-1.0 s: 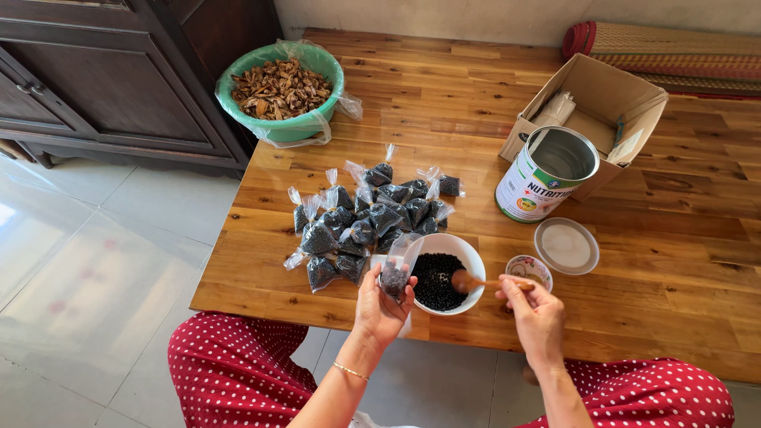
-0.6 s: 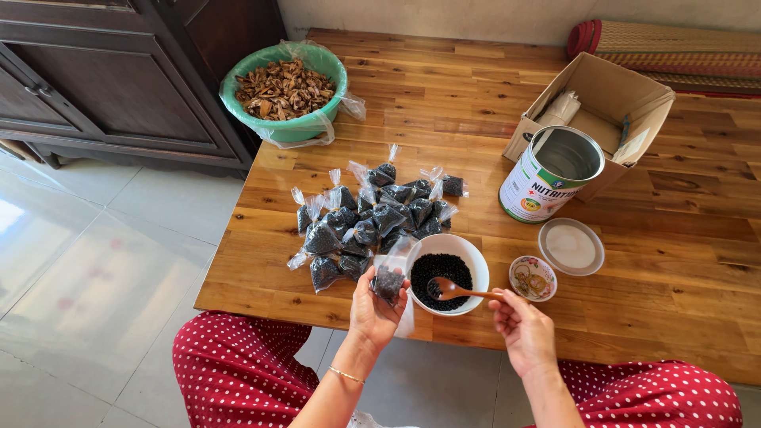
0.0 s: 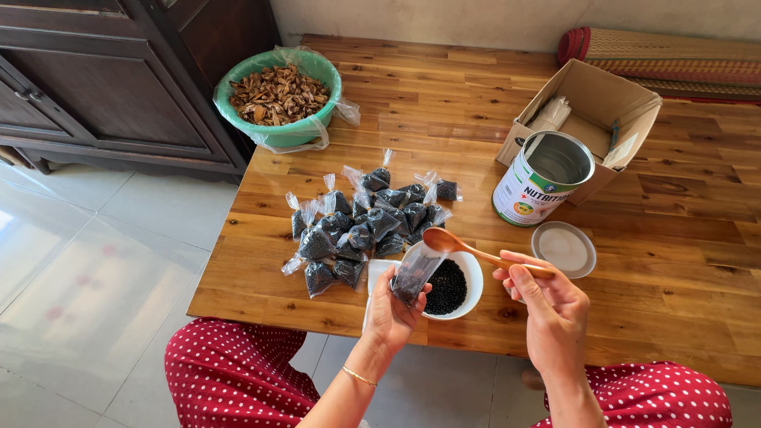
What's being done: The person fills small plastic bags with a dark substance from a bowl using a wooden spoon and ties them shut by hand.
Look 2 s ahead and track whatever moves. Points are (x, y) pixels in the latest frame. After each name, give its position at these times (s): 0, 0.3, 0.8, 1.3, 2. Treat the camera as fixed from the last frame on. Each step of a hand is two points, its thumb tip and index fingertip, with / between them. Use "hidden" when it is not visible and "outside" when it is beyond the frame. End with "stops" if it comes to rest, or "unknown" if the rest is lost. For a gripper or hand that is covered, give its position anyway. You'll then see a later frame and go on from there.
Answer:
small clear plastic bag of dark granules: (414, 273) (429, 250) (465, 246) (462, 234) (436, 270)
wooden spoon: (482, 254) (476, 273) stops
left hand: (390, 265)/(410, 269) (383, 247)/(412, 236) (419, 239)/(447, 223) (418, 255)/(433, 246) (447, 264)/(449, 257)
right hand: (523, 270)/(512, 256) (515, 275)/(506, 270) (490, 243)/(493, 226) (483, 225)/(482, 216) (537, 247)/(532, 244)

